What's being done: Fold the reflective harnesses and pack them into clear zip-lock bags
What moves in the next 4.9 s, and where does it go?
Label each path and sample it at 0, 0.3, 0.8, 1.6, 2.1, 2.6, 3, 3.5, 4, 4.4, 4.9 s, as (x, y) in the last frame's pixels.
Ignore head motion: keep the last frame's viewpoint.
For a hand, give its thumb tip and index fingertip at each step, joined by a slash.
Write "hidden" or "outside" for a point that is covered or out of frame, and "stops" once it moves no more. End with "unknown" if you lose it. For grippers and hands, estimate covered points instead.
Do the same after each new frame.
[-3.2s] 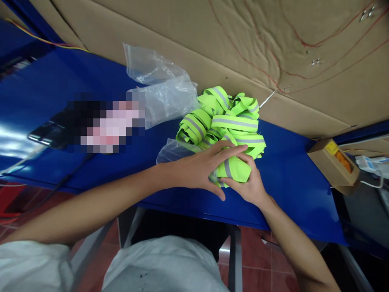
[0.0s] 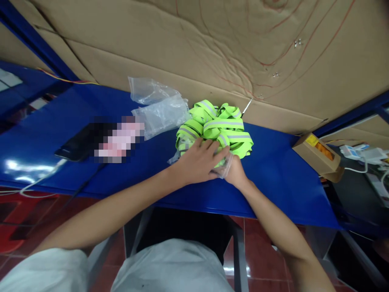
neon green reflective harness: (204, 157) (199, 153) (184, 170) (199, 159) (201, 163) (204, 169) (203, 175) (203, 177) (204, 177) (203, 178) (203, 183)
clear zip-lock bag: (201, 158) (197, 155) (187, 168) (200, 158) (202, 162) (204, 168) (203, 174) (202, 175) (203, 176) (203, 177) (202, 182)
left hand: (216, 170)/(227, 148) (218, 165)/(222, 144) (213, 167)/(211, 146) (204, 128)/(211, 135) (205, 129)/(212, 137) (211, 136)/(217, 146) (214, 143)/(221, 150) (215, 145)/(218, 154) (212, 142)/(207, 151) (213, 144)/(210, 151) (217, 152)/(215, 155)
right hand: (207, 167)/(212, 159) (217, 163)/(211, 163) (208, 171)/(201, 170) (226, 149)/(229, 157) (226, 150)/(229, 153) (223, 152)/(228, 157) (222, 156)/(225, 160) (221, 157)/(223, 162) (222, 157)/(223, 159) (221, 159)/(222, 161) (218, 159)/(220, 160)

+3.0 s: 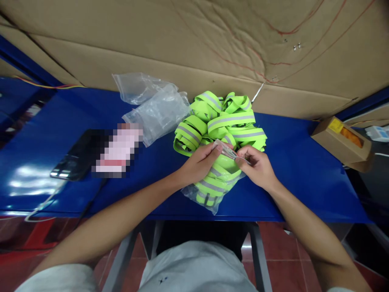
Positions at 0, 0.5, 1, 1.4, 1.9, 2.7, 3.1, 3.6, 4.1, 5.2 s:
neon green reflective harness: (215, 180) (215, 181) (216, 181) (215, 182) (216, 188) (217, 191) (261, 143) (285, 136) stops
clear zip-lock bag: (215, 178) (214, 180) (215, 180) (215, 182) (215, 188) (216, 191) (265, 140) (289, 136) stops
neon green reflective harness: (190, 135) (190, 135) (190, 135) (190, 135) (190, 135) (190, 135) (190, 135) (195, 133) (204, 141) (238, 156)
left hand: (226, 146)/(233, 151) (226, 148)/(230, 155) (223, 144)/(218, 154) (225, 147)/(221, 154) (230, 155)/(226, 157) (226, 153)/(224, 163) (214, 140)/(216, 140) (212, 144)/(210, 125) (197, 142)/(197, 123) (221, 161)/(224, 128)
right hand: (235, 159)/(239, 162) (234, 160)/(237, 164) (234, 159)/(236, 161) (234, 161)/(235, 163) (230, 162)/(234, 163) (231, 164)/(236, 170) (304, 125)/(291, 143) (324, 120)/(300, 132) (287, 131)/(299, 124) (253, 156)/(250, 135)

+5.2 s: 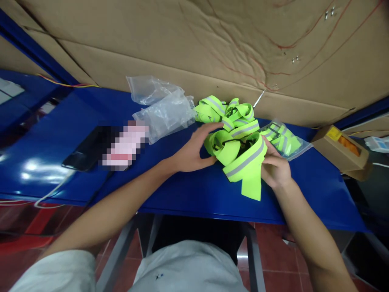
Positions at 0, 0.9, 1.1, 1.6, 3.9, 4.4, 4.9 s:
neon green reflective harness: (237, 156) (225, 175) (224, 176) (221, 173) hidden (237, 216) (240, 225)
left hand: (221, 160)/(225, 130) (223, 163)/(233, 148) (221, 160)/(228, 148) (216, 156)/(219, 148) unknown
right hand: (252, 157)/(249, 137) (233, 173)/(233, 180) (232, 172)/(231, 178) (238, 164)/(234, 150) unknown

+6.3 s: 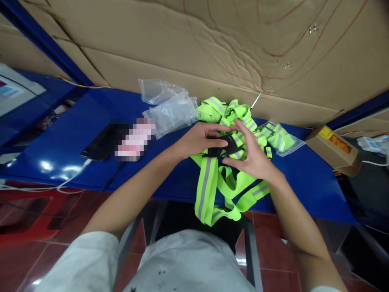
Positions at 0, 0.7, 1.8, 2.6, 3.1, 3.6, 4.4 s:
neon green reflective harness: (226, 180) (228, 172) (227, 176) (225, 181) (226, 180) (223, 182) (224, 185)
left hand: (231, 147)/(232, 132) (237, 146)/(242, 127) (237, 155)/(239, 141) (240, 171)/(240, 171) (240, 168)/(243, 170) (234, 180)/(241, 184) (232, 168)/(230, 167)
right hand: (223, 159)/(231, 121) (246, 122)/(231, 125) (231, 141)/(236, 111) (235, 133)/(235, 132) (237, 139)/(241, 132) (223, 143)/(221, 144) (216, 149)/(215, 144)

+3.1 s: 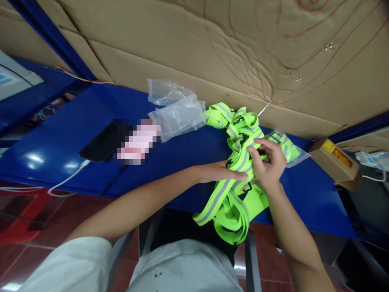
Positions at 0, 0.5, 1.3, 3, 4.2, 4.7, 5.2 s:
neon green reflective harness: (236, 191) (234, 193) (233, 195) (237, 190) (234, 164) (229, 172) (234, 175)
left hand: (253, 179)/(253, 180) (249, 194)/(252, 196) (243, 178)/(237, 175) (248, 170)/(253, 175) (235, 180)/(236, 173) (238, 179)/(237, 177) (248, 187)/(245, 182)
right hand: (249, 148)/(253, 141) (234, 151)/(229, 151) (226, 156)/(223, 151) (224, 162)/(225, 147) (244, 140)/(231, 148) (241, 142)/(232, 142) (239, 145)/(228, 156)

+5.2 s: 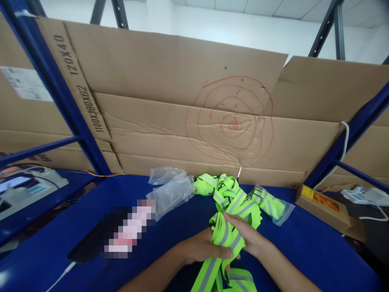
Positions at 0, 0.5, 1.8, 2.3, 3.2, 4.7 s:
neon green reflective harness: (225, 247) (226, 259) (221, 255) (220, 256) (221, 267) (223, 243)
left hand: (234, 259)/(238, 255) (236, 254)/(241, 256) (232, 260)/(238, 259) (235, 260)/(238, 253) (235, 258)/(242, 254) (232, 246)/(237, 254)
right hand: (222, 211)/(219, 225) (220, 232)/(214, 219) (233, 204)/(226, 215) (229, 208)/(229, 206) (225, 224)/(219, 219) (230, 209)/(226, 212)

